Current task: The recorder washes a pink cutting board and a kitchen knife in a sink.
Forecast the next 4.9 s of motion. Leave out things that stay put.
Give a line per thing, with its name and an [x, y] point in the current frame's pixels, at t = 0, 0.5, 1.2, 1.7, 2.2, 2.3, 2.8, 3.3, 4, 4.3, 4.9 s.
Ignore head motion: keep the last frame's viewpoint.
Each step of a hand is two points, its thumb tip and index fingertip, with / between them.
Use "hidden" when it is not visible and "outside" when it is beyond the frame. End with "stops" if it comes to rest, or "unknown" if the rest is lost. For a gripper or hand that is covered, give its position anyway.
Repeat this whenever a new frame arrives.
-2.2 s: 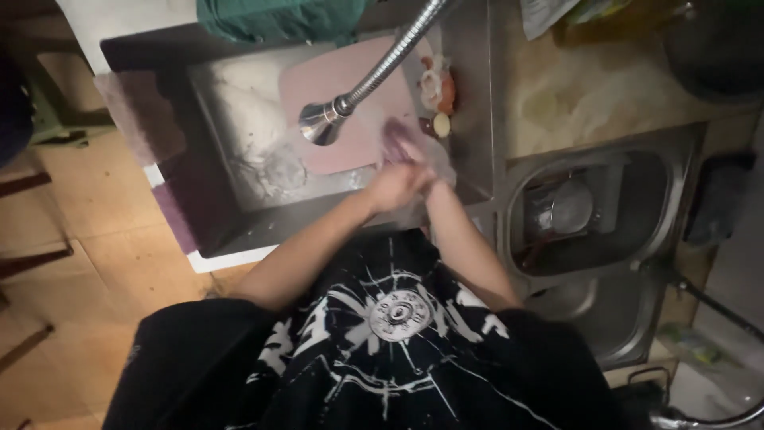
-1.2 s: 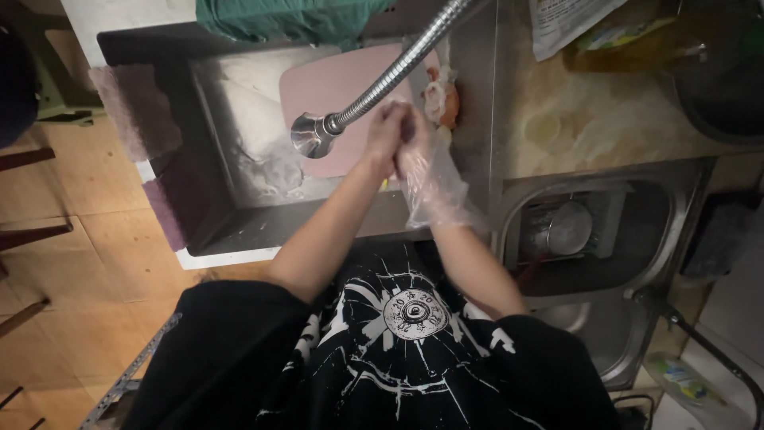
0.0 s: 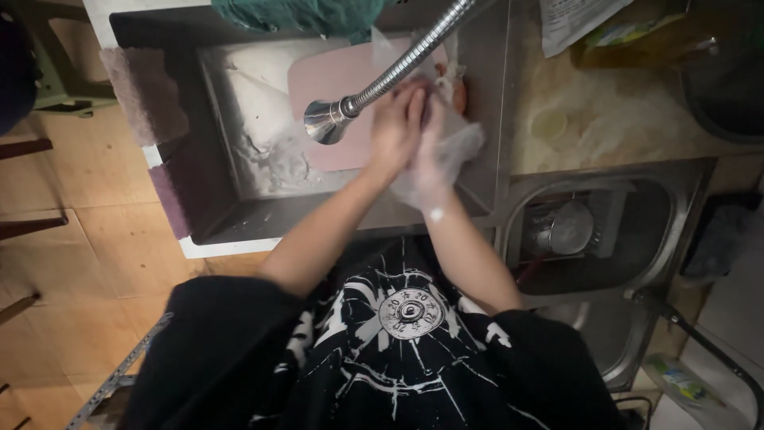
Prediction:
large clear plastic bag: [436, 146] [420, 112] [412, 108] [402, 97] [431, 129] [415, 149] [434, 127] [460, 124] [463, 134] [452, 153] [453, 135]
red mesh scrubber: [421, 110] [411, 141] hidden hidden [419, 113] [411, 126] [421, 106] [434, 99] [419, 88] stops
left hand: [422, 100]/[420, 89] [419, 100]/[414, 76] [437, 141]/[433, 108] [430, 148]/[427, 127] [417, 157]/[409, 134] [399, 140]/[397, 133] [417, 115]/[402, 89] [425, 112]/[414, 86] [427, 97]/[425, 76] [412, 83]/[432, 88] [415, 100]/[409, 80]
right hand: [429, 106]/[414, 88] [427, 109]/[404, 97] [447, 120]/[416, 102] [451, 126]/[410, 119] [427, 98]/[418, 95] [419, 99]/[411, 103] [419, 111]/[405, 103] [455, 85]/[432, 76] [432, 87]/[420, 76] [429, 88]/[420, 86] [434, 111]/[426, 86]

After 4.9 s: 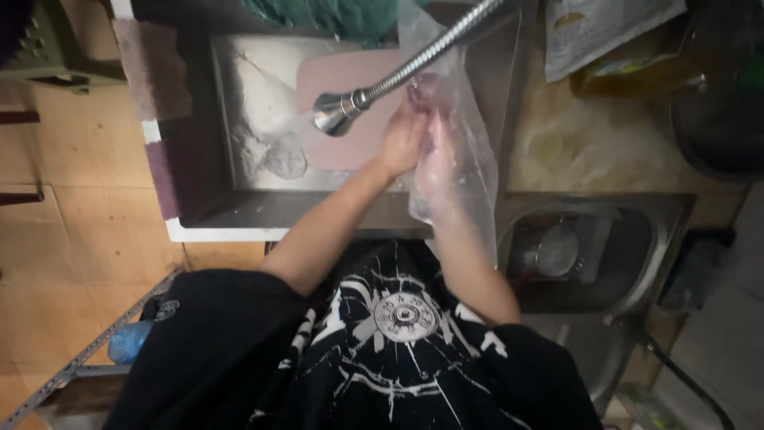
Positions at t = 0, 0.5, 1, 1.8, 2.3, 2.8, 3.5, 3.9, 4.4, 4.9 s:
large clear plastic bag: [454, 143] [443, 128] [445, 117] [445, 123] [435, 117] [444, 97] [441, 106] [458, 116] [488, 119] [491, 157]
red mesh scrubber: [425, 98] [426, 97] [430, 92] [386, 115] [426, 99] [442, 109] [425, 148] [451, 134] [461, 93] [468, 103]
left hand: [421, 105]/[415, 86] [429, 104]/[418, 86] [416, 95]/[407, 79] [380, 105]/[400, 97] [399, 136]/[401, 117] [422, 136]/[416, 101] [424, 120]/[420, 73] [431, 139]/[439, 109] [461, 152]/[451, 113] [460, 93]/[471, 96]
right hand: [438, 117]/[432, 94] [438, 115]/[432, 88] [424, 103]/[421, 86] [390, 150]/[382, 115] [430, 120]/[422, 104] [466, 120]/[448, 99] [441, 120]/[425, 111] [478, 109]/[455, 97] [482, 94]/[461, 71] [481, 97]/[471, 70]

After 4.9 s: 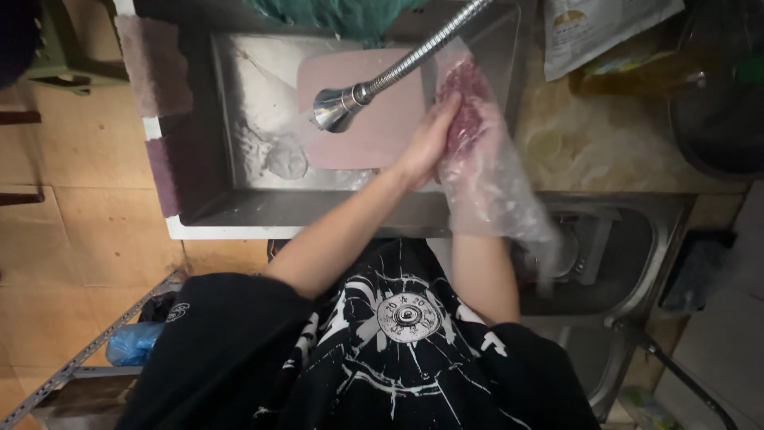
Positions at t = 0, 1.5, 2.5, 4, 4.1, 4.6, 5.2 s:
large clear plastic bag: [487, 161] [470, 205] [451, 168] [305, 89] [309, 94] [300, 122] [272, 131]
red mesh scrubber: [463, 107] [432, 164] [422, 122] [381, 172] stops
left hand: [455, 98]/[467, 101] [452, 121]/[460, 133] [429, 124]/[429, 107] [299, 120]/[282, 94] [291, 122]/[269, 112] [242, 106]/[248, 112] [199, 98]/[208, 100]
right hand: [476, 102]/[467, 75] [445, 128]/[425, 120] [403, 151]/[413, 132] [332, 87]/[328, 101] [329, 86]/[324, 96] [343, 119]/[341, 125] [325, 119]/[322, 119]

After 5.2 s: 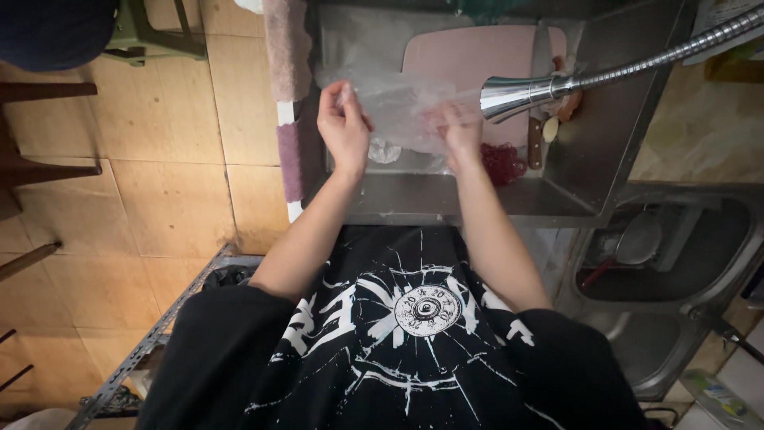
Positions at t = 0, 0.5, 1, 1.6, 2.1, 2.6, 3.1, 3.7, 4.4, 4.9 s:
large clear plastic bag: [400, 117] [399, 113] [456, 130] [466, 131] [426, 120] [413, 146] [416, 145] [406, 143] [428, 98] [421, 100]
left hand: [349, 85]/[352, 86] [356, 87]/[359, 87] [445, 112]/[441, 107] [443, 95]/[434, 130] [468, 148]/[460, 159] [475, 170]/[465, 176] [439, 204]/[431, 206] [423, 136]/[409, 109] [425, 63]/[421, 69] [396, 78]/[383, 66]
right hand: [445, 103]/[439, 103] [437, 96]/[435, 96] [510, 117]/[513, 116] [529, 117]/[529, 125] [432, 100]/[432, 92] [443, 94]/[407, 108] [428, 68]/[428, 78] [444, 73]/[441, 79] [436, 134]/[436, 132] [454, 89]/[444, 84]

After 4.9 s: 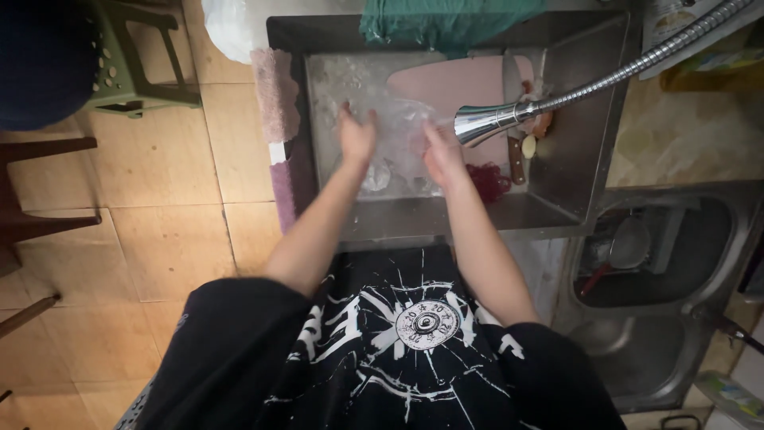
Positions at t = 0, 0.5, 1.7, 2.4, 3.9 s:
large clear plastic bag: [400, 131] [443, 146] [403, 99] [404, 130] [582, 188]
left hand: [376, 113]/[363, 104] [420, 119]/[414, 121] [432, 135]/[423, 134] [427, 187]/[417, 197] [403, 121]/[406, 119]
right hand: [429, 119]/[420, 116] [491, 124]/[486, 125] [422, 103]/[404, 103] [430, 78]/[399, 90] [631, 200]/[615, 207]

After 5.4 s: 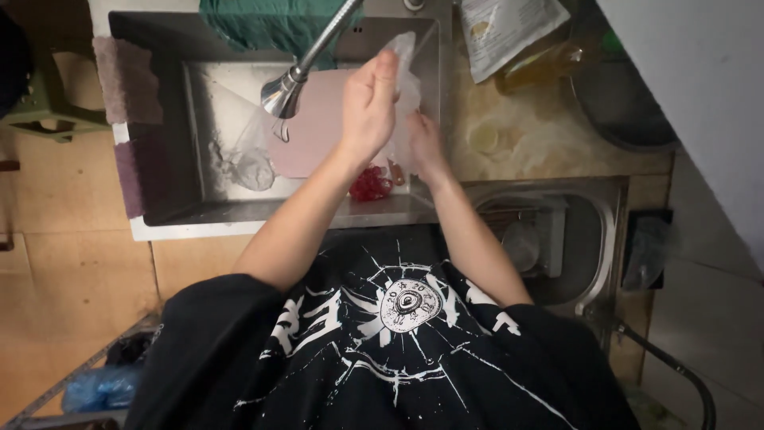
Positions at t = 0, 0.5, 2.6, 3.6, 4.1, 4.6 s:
large clear plastic bag: [403, 107] [505, 199] hidden hidden hidden hidden
small crumpled clear plastic wrap: [251, 167] [251, 167] hidden [244, 157] [228, 172] [115, 67]
left hand: [386, 61]/[393, 91] [299, 102]/[308, 111] [288, 131]/[280, 123] [257, 150]/[256, 139] [245, 191]/[235, 155] [139, 93]/[133, 85]
right hand: [409, 118]/[399, 127] [555, 187]/[559, 183] outside [294, 219]/[297, 213] [270, 177]/[271, 174] [307, 194]/[310, 187]

